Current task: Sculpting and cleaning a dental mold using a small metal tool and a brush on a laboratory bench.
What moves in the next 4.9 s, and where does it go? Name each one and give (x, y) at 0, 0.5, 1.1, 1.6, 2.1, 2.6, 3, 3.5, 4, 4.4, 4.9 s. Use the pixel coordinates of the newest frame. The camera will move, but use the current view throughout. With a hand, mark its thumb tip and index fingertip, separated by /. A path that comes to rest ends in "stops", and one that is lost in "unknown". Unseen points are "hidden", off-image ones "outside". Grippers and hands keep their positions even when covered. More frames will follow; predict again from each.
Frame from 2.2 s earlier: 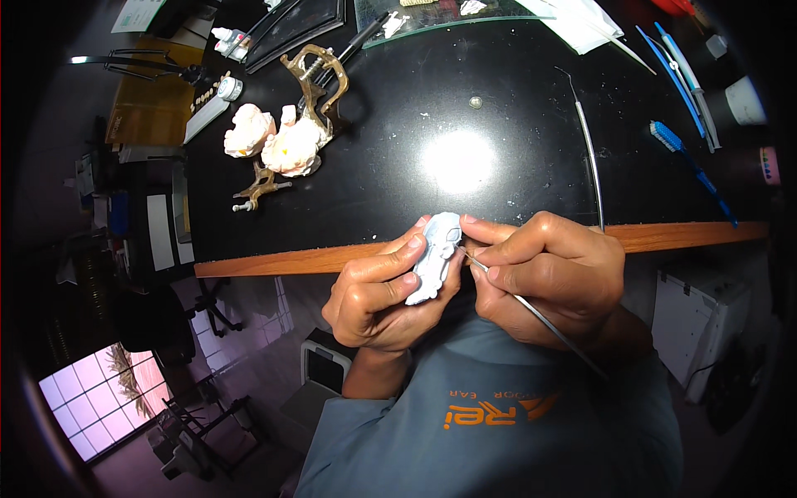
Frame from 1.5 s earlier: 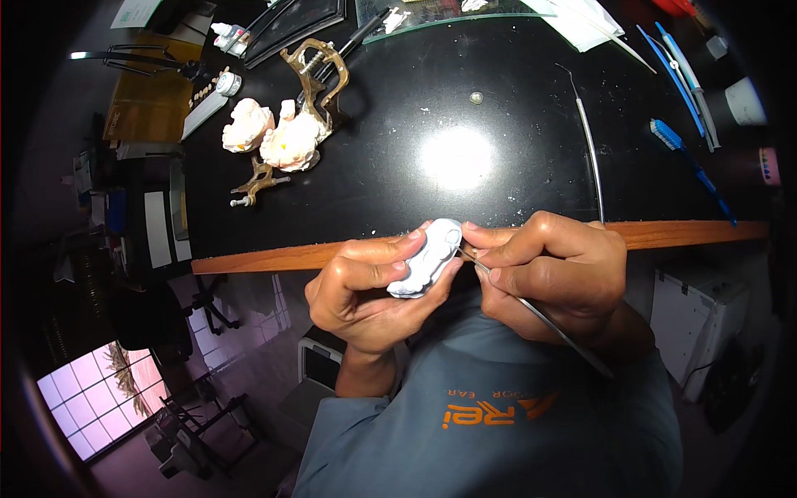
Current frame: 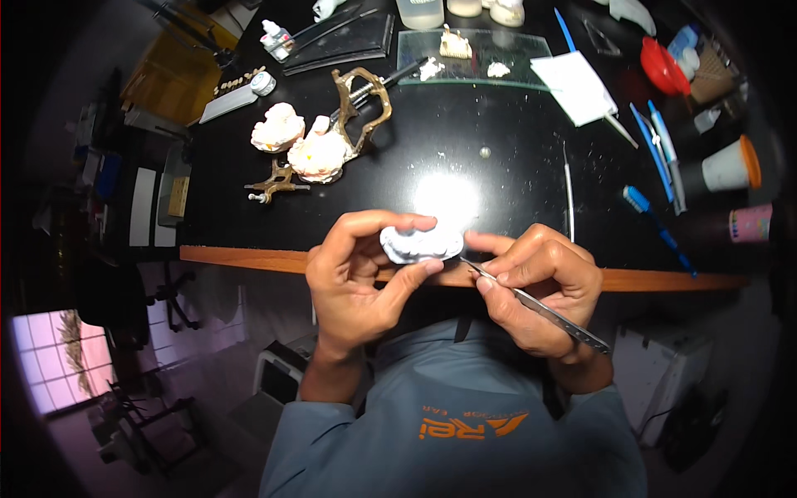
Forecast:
pale blue dental cast: (421, 243) (420, 201) (422, 195) (426, 201) (426, 204) (421, 210) (420, 217) (417, 221) stops
flat-handled metal scalpel: (533, 304) (538, 288) (519, 285) (515, 284) (514, 286) (513, 291) (514, 297) stops
left hand: (435, 264)/(401, 219) (414, 210)/(419, 158) (419, 211)/(399, 137) (422, 216)/(407, 145) (419, 217)/(413, 158) (422, 222)/(409, 171) (423, 230)/(405, 184) (420, 231)/(400, 185) stops
right hand: (482, 278)/(501, 284) (486, 258)/(500, 260) (458, 246)/(480, 252) (459, 246)/(480, 255) (460, 250)/(478, 258) (458, 254)/(481, 263) (460, 258)/(483, 267) (460, 259)/(483, 269) (461, 261)/(484, 271) (459, 264)/(479, 274) (462, 263)/(486, 272)

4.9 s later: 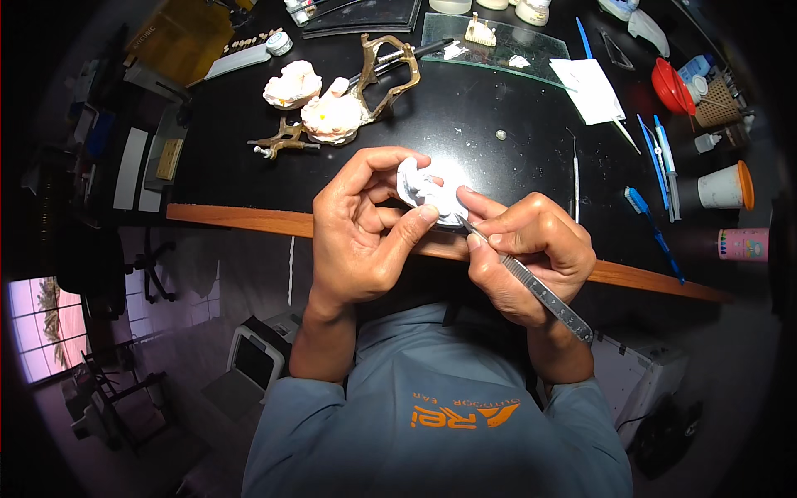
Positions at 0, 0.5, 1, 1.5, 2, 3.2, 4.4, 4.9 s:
pale blue dental cast: (430, 193) (427, 214) (427, 217) (424, 218) (425, 218) (421, 210) (424, 206) (433, 209)
left hand: (432, 207)/(417, 156) (433, 227)/(403, 187) (433, 232)/(402, 196) (433, 233)/(399, 194) (432, 231)/(398, 195) (426, 223)/(393, 179) (432, 217)/(405, 191) (449, 233)/(413, 201)
right hand: (474, 237)/(497, 249) (476, 245)/(502, 252) (466, 244)/(492, 250) (472, 247)/(498, 253) (471, 244)/(493, 249) (478, 245)/(505, 258) (480, 225)/(496, 228) (488, 222)/(504, 225)

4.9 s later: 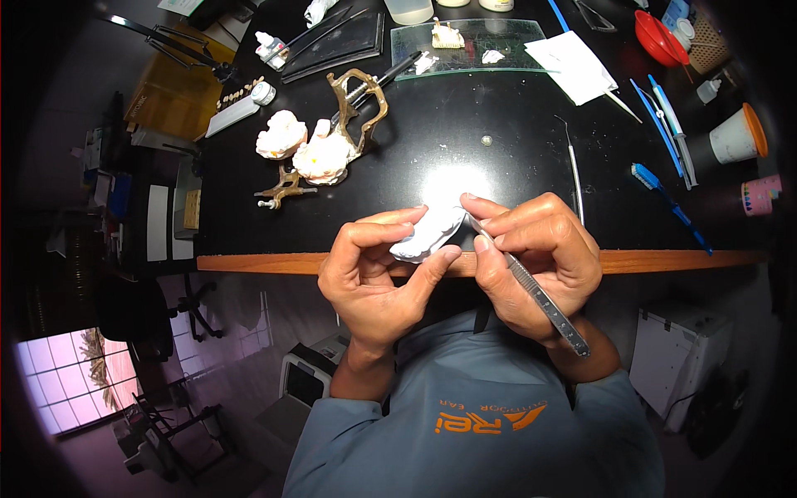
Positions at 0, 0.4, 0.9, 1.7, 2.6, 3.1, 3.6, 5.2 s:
pale blue dental cast: (428, 233) (445, 235) (454, 251) (437, 235) (431, 240) stops
flat-handled metal scalpel: (524, 279) (524, 280) (521, 285) (505, 304) (494, 311) (494, 312) (497, 311) (504, 311)
left hand: (449, 252)/(406, 229) (443, 266)/(421, 209) (474, 298)/(447, 208) (437, 250)/(415, 217) (437, 253)/(410, 235) stops
right hand: (479, 238)/(494, 239) (480, 237)/(492, 231) (476, 246)/(490, 245) (462, 256)/(480, 256) (452, 271)/(460, 265) (456, 270)/(464, 266) (457, 272)/(468, 268) (462, 265)/(476, 271)

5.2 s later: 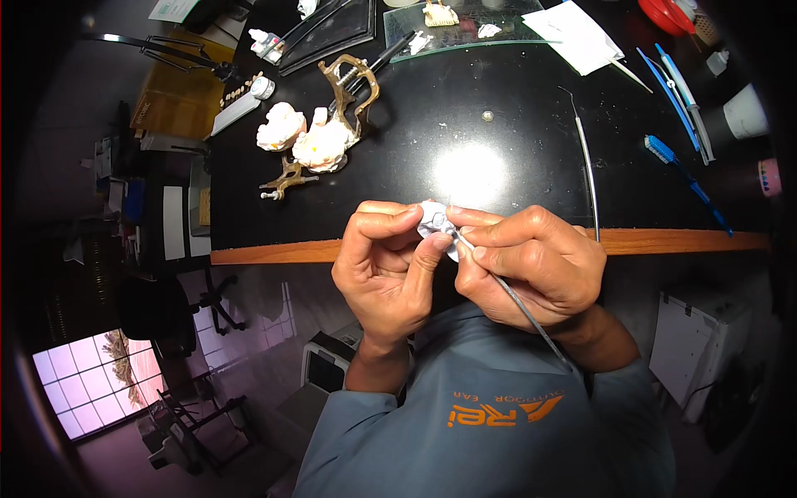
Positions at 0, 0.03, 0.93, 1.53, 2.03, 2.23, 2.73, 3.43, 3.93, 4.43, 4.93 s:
pale blue dental cast: (436, 224) (436, 224) (434, 251) (435, 256) (430, 258) (431, 258) (446, 235) (410, 167) (401, 171) (422, 192) (496, 225)
flat-handled metal scalpel: (513, 296) (513, 296) (514, 286) (514, 288) (515, 287) (513, 289) (536, 266) (577, 185) (548, 178) stops
blue toothbrush: (691, 182) (691, 182) (691, 182) (691, 182) (691, 182) (691, 182) (691, 182) (691, 182) (691, 182) (681, 173) (696, 224)
left hand: (441, 235)/(416, 216) (441, 235)/(416, 216) (427, 231)/(422, 201) (428, 236)/(425, 207) (425, 232)/(427, 206) (425, 234)/(427, 208) (429, 213)/(412, 174) (398, 156)/(402, 124) (424, 202)/(387, 123) (452, 211)/(409, 148) (521, 271)/(497, 171)
right hand: (466, 248)/(480, 253) (465, 248)/(479, 253) (457, 247)/(470, 247) (469, 246)/(475, 251) (465, 249)/(477, 252) (469, 248)/(475, 254) (480, 231)/(502, 239) (566, 143)/(555, 137) (569, 123)/(549, 110) (684, 176)/(691, 172) (689, 226)/(692, 224)

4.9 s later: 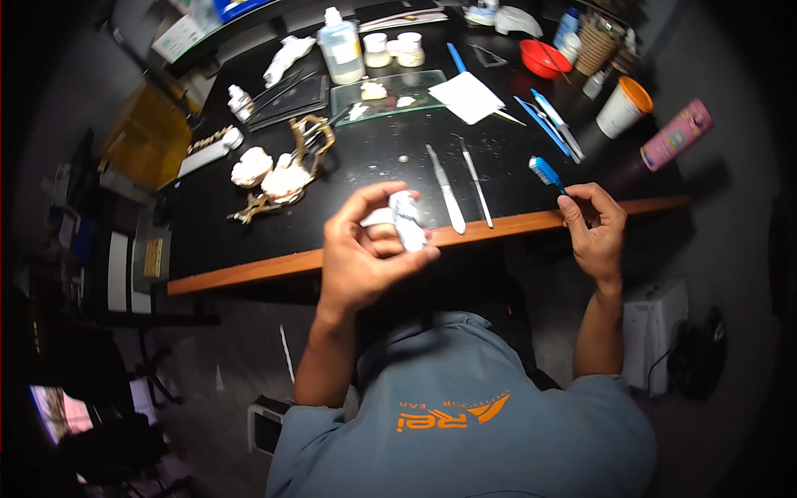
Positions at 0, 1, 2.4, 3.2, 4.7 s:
pale blue dental cast: (407, 222) (537, 292) (543, 289) (534, 282) (375, 157)
blue toothbrush: (563, 190) (573, 299) (576, 300) (575, 291) hidden
left hand: (431, 251)/(404, 186) (535, 311)/(544, 280) (545, 308)/(549, 272) (534, 303)/(540, 266) (376, 172)/(388, 139)
right hand: (561, 197)/(563, 196) (571, 300)/(572, 299) (573, 300)/(575, 297) (574, 292)/(575, 290) (421, 159)/(415, 151)

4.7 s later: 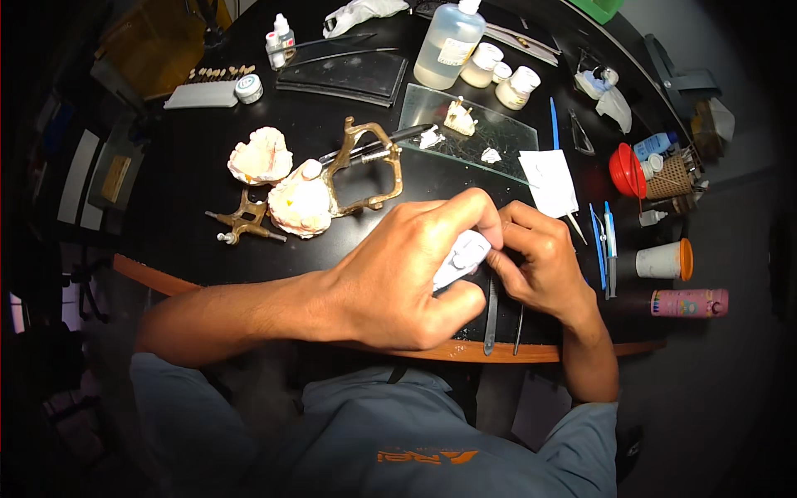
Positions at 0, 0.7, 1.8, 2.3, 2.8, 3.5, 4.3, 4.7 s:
pale blue dental cast: (461, 258) (448, 241) (448, 241) (459, 246) (457, 256) (465, 258) (465, 255) (449, 262)
small dental crown: hidden (492, 237) (478, 252) (467, 251) (480, 245) (483, 242) hidden hidden
left hand: (453, 280)/(486, 241) (460, 260)/(471, 234) (470, 250)/(478, 230) (454, 259)/(477, 200) (451, 277)/(485, 222) (466, 293)/(491, 219) (445, 264)/(483, 243) (452, 251)/(480, 258)
right hand: (486, 249)/(486, 238) (496, 240)/(497, 232) (487, 258)/(482, 247) (475, 253)/(479, 242) (487, 248)/(492, 235) (489, 249)/(491, 231) (477, 269)/(479, 240) (471, 275)/(477, 244)

